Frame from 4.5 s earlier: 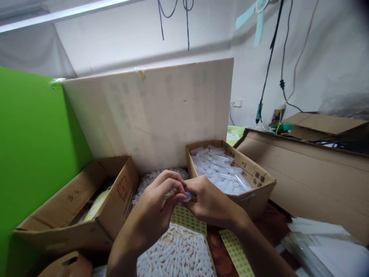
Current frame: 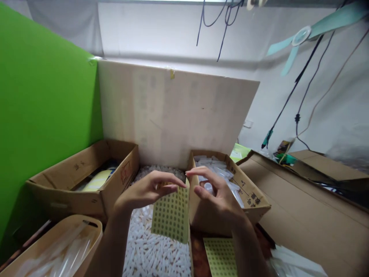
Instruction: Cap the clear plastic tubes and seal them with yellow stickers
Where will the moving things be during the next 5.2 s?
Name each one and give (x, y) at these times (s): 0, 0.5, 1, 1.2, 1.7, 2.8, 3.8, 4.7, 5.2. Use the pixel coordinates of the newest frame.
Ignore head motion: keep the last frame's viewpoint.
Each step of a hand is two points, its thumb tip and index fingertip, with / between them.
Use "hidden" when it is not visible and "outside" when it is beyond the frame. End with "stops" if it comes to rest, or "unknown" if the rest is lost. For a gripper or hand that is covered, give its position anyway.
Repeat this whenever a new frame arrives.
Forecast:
yellow sticker sheet: (172, 213) (187, 211) (184, 207) (184, 203) (185, 202) (185, 202) (183, 206) (188, 198) (187, 198)
clear plastic tube: (208, 187) (210, 189) (209, 191) (209, 191) (212, 193) (210, 194) (209, 195) (210, 193) (209, 192)
left hand: (178, 188)/(185, 188) (184, 179)/(185, 178) (191, 184)/(195, 184) (191, 183)/(195, 183) (193, 181)/(195, 181) (190, 179)/(191, 182) (188, 180)/(189, 184) (188, 185)/(195, 184) (189, 186)/(193, 185)
right hand: (193, 185)/(187, 176) (191, 187)/(190, 191) (191, 186)/(187, 189) (193, 187)/(187, 188) (193, 185)/(190, 187) (193, 187)/(188, 189) (191, 187)/(186, 191) (197, 187)/(189, 189) (197, 187)/(189, 189)

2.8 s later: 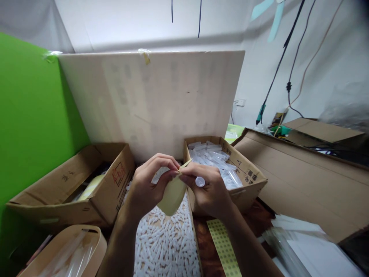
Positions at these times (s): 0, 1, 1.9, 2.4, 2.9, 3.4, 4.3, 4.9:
yellow sticker sheet: (173, 195) (172, 199) (178, 190) (177, 190) (180, 187) (182, 183) (177, 164) (174, 168)
left hand: (176, 169)/(177, 172) (174, 171)/(175, 175) (176, 176)/(182, 174) (177, 177)/(181, 175) (176, 178)/(181, 177) (179, 176)/(184, 177) (177, 176)/(182, 177) (175, 178)/(178, 179)
right hand: (182, 177)/(176, 181) (180, 178)/(174, 183) (187, 177)/(178, 180) (188, 176)/(179, 180) (189, 176)/(179, 181) (193, 176)/(181, 181) (192, 175)/(182, 178) (195, 177)/(178, 179)

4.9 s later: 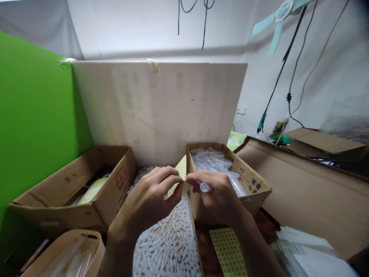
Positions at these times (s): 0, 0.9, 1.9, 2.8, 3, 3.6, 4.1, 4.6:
yellow sticker sheet: (180, 174) (178, 175) (175, 173) (176, 174) (176, 174) (174, 175) (176, 168) (176, 168)
clear plastic tube: (205, 187) (205, 187) (203, 187) (202, 187) (202, 187) (200, 187) (197, 188) (196, 187)
left hand: (181, 184)/(185, 185) (180, 184)/(185, 182) (178, 185)/(183, 184) (179, 184)/(183, 184) (178, 183)/(182, 184) (179, 184)/(184, 186) (190, 189)/(195, 192) (192, 194)/(199, 194)
right hand: (200, 183)/(184, 185) (194, 183)/(183, 184) (194, 184)/(182, 186) (192, 184)/(181, 186) (192, 184)/(182, 186) (192, 186)/(179, 186) (193, 188)/(190, 197) (193, 189)/(183, 192)

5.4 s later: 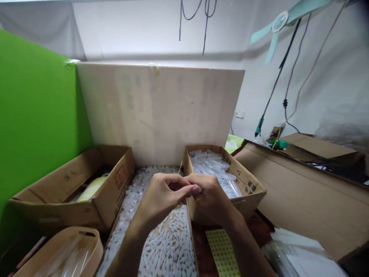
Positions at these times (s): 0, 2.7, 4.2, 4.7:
yellow sticker sheet: (180, 168) (167, 238) stops
clear plastic tube: (199, 189) (189, 169) (191, 169) (188, 171)
right hand: (185, 185)/(177, 192) (187, 170)/(191, 166) (189, 169)/(188, 167) (186, 170)/(188, 169)

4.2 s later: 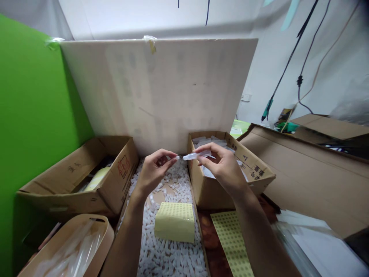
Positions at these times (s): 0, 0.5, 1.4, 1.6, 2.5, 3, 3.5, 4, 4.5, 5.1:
clear plastic tube: (198, 155) (195, 158) (189, 163) (192, 163) (191, 167) (191, 170) (194, 172) (200, 169) (196, 171) (190, 168)
small white tube cap: (176, 158) (180, 157) hidden hidden (167, 159) (160, 158) (161, 155) (168, 155) (178, 159) (176, 164)
left hand: (178, 159)/(176, 159) (179, 159)/(178, 158) (186, 167)/(185, 162) (182, 162)/(181, 154) (165, 149)/(165, 139) (158, 146)/(158, 137) (160, 146)/(159, 137) (167, 148)/(165, 138) (175, 151)/(174, 140) (171, 149)/(173, 133)
right hand: (196, 156)/(195, 153) (193, 157)/(194, 155) (183, 165)/(185, 169) (186, 164)/(190, 169) (185, 166)/(189, 172) (175, 174)/(176, 166) (182, 172)/(183, 173) (187, 168)/(190, 171) (182, 172)/(185, 171) (179, 174)/(181, 166)

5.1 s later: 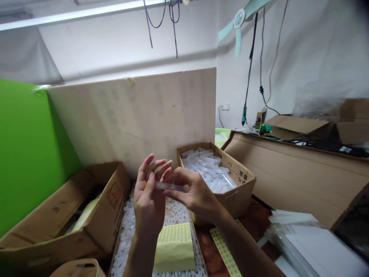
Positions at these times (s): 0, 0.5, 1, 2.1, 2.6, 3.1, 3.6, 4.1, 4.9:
clear plastic tube: (172, 187) (169, 189) (179, 182) (174, 176) (176, 184) hidden hidden hidden hidden
small white tube cap: (158, 185) (163, 190) (165, 183) (161, 180) (168, 188) hidden hidden hidden hidden
left hand: (153, 172)/(152, 157) (160, 181)/(151, 154) (164, 178)/(166, 197) (162, 180)/(166, 184) (171, 189)/(172, 186) (192, 220)/(214, 207) (171, 204)/(186, 196) (175, 218)/(173, 214) (175, 205)/(177, 208)
right hand: (162, 195)/(164, 187) (165, 185)/(161, 188) (170, 184)/(167, 176) (174, 179)/(175, 171) (177, 169)/(189, 182) unknown

